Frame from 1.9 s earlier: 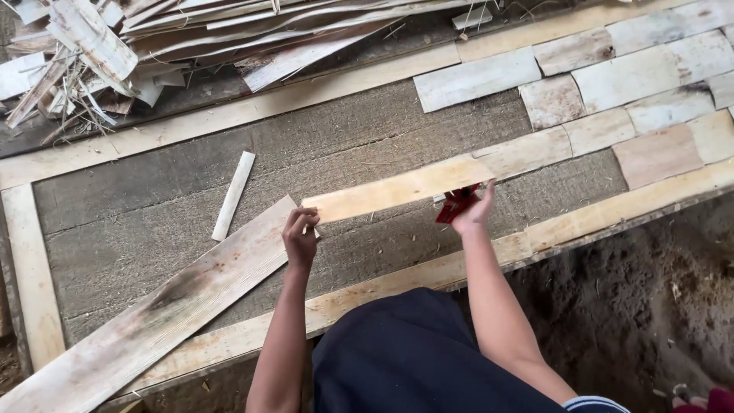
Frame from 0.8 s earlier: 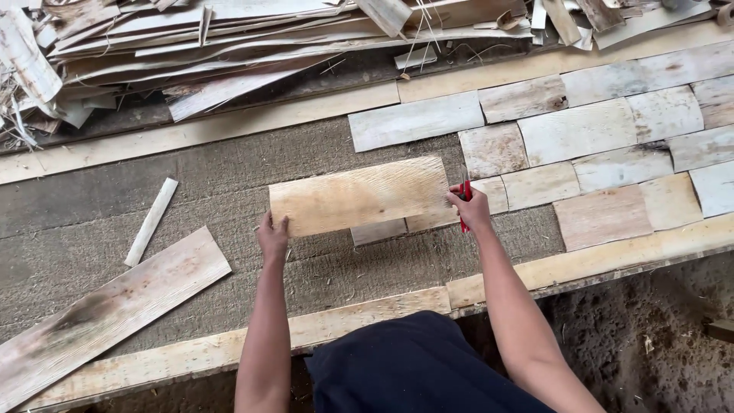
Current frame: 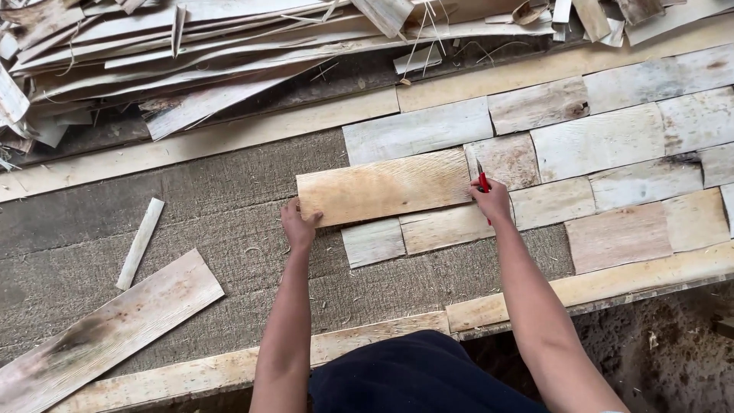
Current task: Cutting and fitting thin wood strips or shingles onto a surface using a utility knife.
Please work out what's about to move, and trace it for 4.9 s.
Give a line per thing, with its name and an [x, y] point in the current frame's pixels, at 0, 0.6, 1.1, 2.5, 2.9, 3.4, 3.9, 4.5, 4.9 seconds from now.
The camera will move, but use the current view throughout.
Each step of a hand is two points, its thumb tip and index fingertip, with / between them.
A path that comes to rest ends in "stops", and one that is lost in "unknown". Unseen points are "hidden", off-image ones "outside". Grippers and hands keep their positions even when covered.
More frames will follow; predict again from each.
red utility knife: [484, 184] [485, 181] [485, 180] [481, 179] [481, 177] [491, 163] [498, 120] [501, 113] [499, 113]
left hand: [322, 214]/[298, 199] [325, 216]/[302, 202] [323, 219]/[301, 204] [337, 197]/[317, 178] [335, 203]/[315, 184] [340, 183]/[326, 170] [363, 174]/[340, 155] [366, 170]/[349, 155] [365, 170]/[350, 156]
right hand: [469, 191]/[469, 184] [474, 190]/[473, 183] [472, 188]/[471, 183] [468, 187]/[468, 179] [467, 186]/[468, 178] [479, 168]/[477, 163] [486, 130]/[495, 119] [488, 122]/[493, 115] [488, 122]/[491, 115]

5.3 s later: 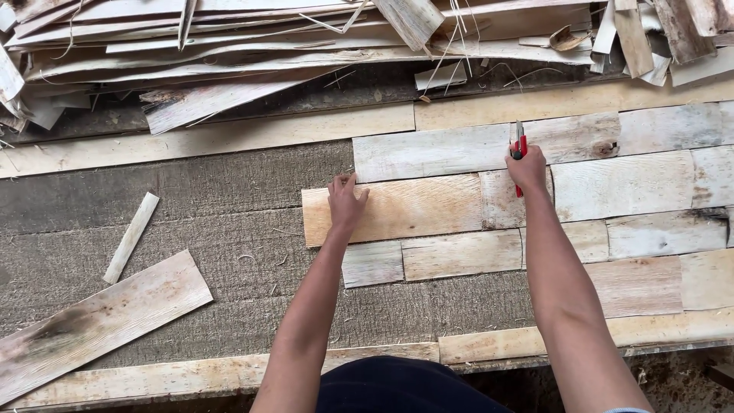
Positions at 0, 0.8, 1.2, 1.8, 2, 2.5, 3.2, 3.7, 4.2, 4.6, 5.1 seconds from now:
red utility knife: [521, 150] [438, 241] [412, 268] [411, 269] [409, 269] [412, 272] [412, 272] [412, 271] [413, 273] [420, 273] [420, 268]
left hand: [368, 193]/[355, 177] [342, 263]/[339, 254] [344, 276]/[339, 261] [345, 277]/[341, 258] [345, 276]/[341, 258] [346, 277]/[342, 258] [343, 277]/[339, 258] [344, 278]/[339, 258] [345, 278]/[340, 258] [345, 278]/[340, 258] [355, 288]/[338, 257]
right hand: [505, 159]/[509, 150] [422, 248]/[423, 246] [401, 276]/[401, 269] [398, 279]/[399, 270] [397, 279]/[399, 272] [398, 279]/[400, 271] [398, 281]/[400, 273] [398, 281]/[400, 272] [400, 283]/[402, 273] [405, 283]/[405, 275] [410, 279]/[411, 258]

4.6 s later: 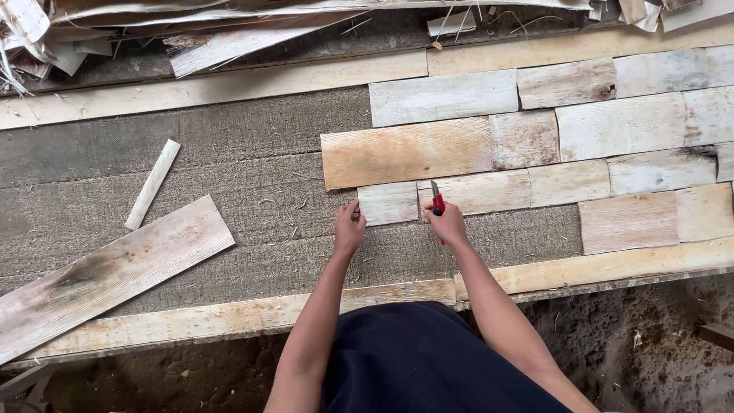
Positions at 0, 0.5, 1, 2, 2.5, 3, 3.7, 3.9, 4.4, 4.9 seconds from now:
red utility knife: [438, 204] [436, 203] [436, 200] [437, 200] [441, 199] [439, 223] [424, 254] [415, 261] [374, 264] [336, 265]
long dark-stained veneer strip: [94, 278] [94, 278] [94, 278] [94, 278] [94, 278] [94, 278] [94, 278] [94, 278] [94, 278] [73, 297]
left hand: [364, 218]/[358, 200] [373, 226]/[357, 197] [375, 228]/[357, 197] [376, 230]/[358, 198] [376, 229]/[358, 199] [348, 237]/[345, 225] [352, 265]/[347, 237] [351, 267]/[347, 242] [294, 278]/[296, 266] [203, 265]/[197, 249]
right hand: [424, 214]/[423, 209] [427, 213]/[428, 194] [426, 213]/[426, 188] [426, 214]/[427, 189] [430, 209]/[433, 191] [429, 236]/[427, 232] [417, 268]/[415, 262] [405, 272]/[405, 267] [366, 277]/[367, 273] [326, 281]/[339, 260]

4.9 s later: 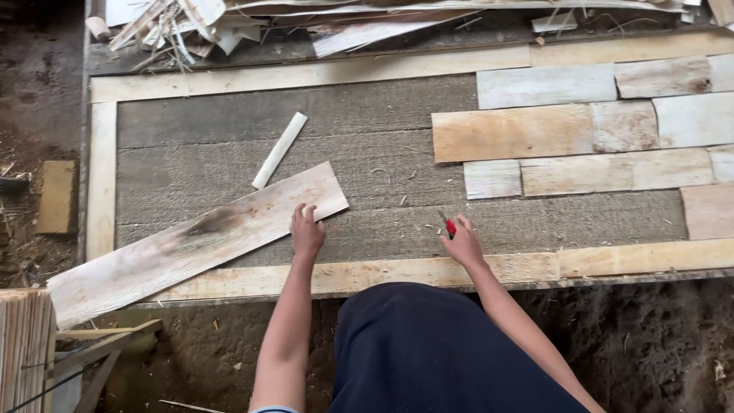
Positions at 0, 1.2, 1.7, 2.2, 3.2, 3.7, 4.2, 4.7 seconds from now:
red utility knife: [448, 227] [433, 223] [435, 224] [446, 214] [585, 242] [622, 255] [680, 239] [716, 222]
long dark-stained veneer strip: [204, 243] [204, 227] [216, 226] [237, 219] [426, 233] [448, 239] [502, 233] [545, 223]
narrow white wood strip: [280, 150] [270, 140] [274, 176] [290, 157] [461, 189] [458, 190] [516, 182] [544, 178]
left hand: [319, 224]/[315, 208] [253, 175]/[241, 161] [245, 199]/[241, 189] [275, 186]/[268, 182] [435, 210]/[432, 200] [436, 216]/[429, 213] [505, 205]/[486, 205] [536, 202]/[517, 202]
right hand: [440, 240]/[450, 224] [419, 231]/[442, 219] [422, 233]/[443, 220] [428, 220]/[432, 226] [570, 234]/[572, 238] [604, 241]/[606, 245] [660, 233]/[659, 231] [695, 223]/[695, 220]

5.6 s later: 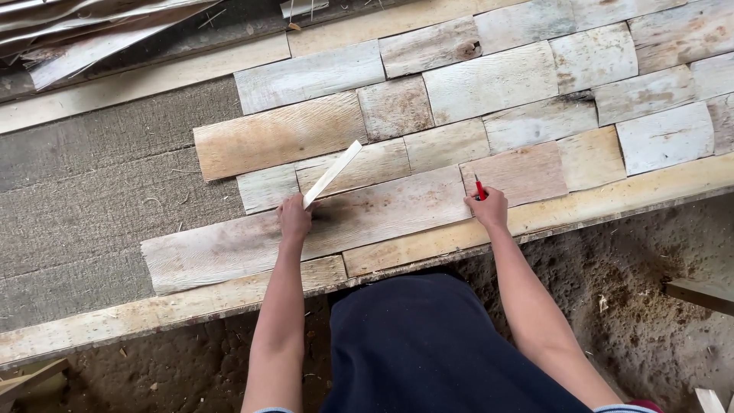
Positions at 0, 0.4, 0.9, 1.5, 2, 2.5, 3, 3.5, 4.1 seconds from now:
red utility knife: [481, 192] [480, 191] [426, 199] [360, 203] [357, 204] [357, 203] [376, 230] [470, 221] [481, 217]
narrow white wood strip: [331, 174] [332, 176] [337, 182] [337, 183] [337, 182] [337, 182] [337, 183] [352, 191] [342, 173]
left hand: [320, 202]/[305, 206] [322, 204]/[304, 204] [326, 213]/[311, 213] [332, 217]/[315, 215] [330, 217]/[314, 217] [329, 216]/[314, 218] [330, 215]/[314, 217] [316, 215]/[314, 210] [309, 211]/[313, 203]
right hand: [467, 203]/[468, 198] [468, 201]/[471, 196] [412, 210]/[417, 209] [353, 214]/[366, 217] [351, 213]/[361, 217] [352, 215]/[361, 216] [364, 238]/[372, 240] [452, 220]/[463, 222] [465, 217]/[471, 217]

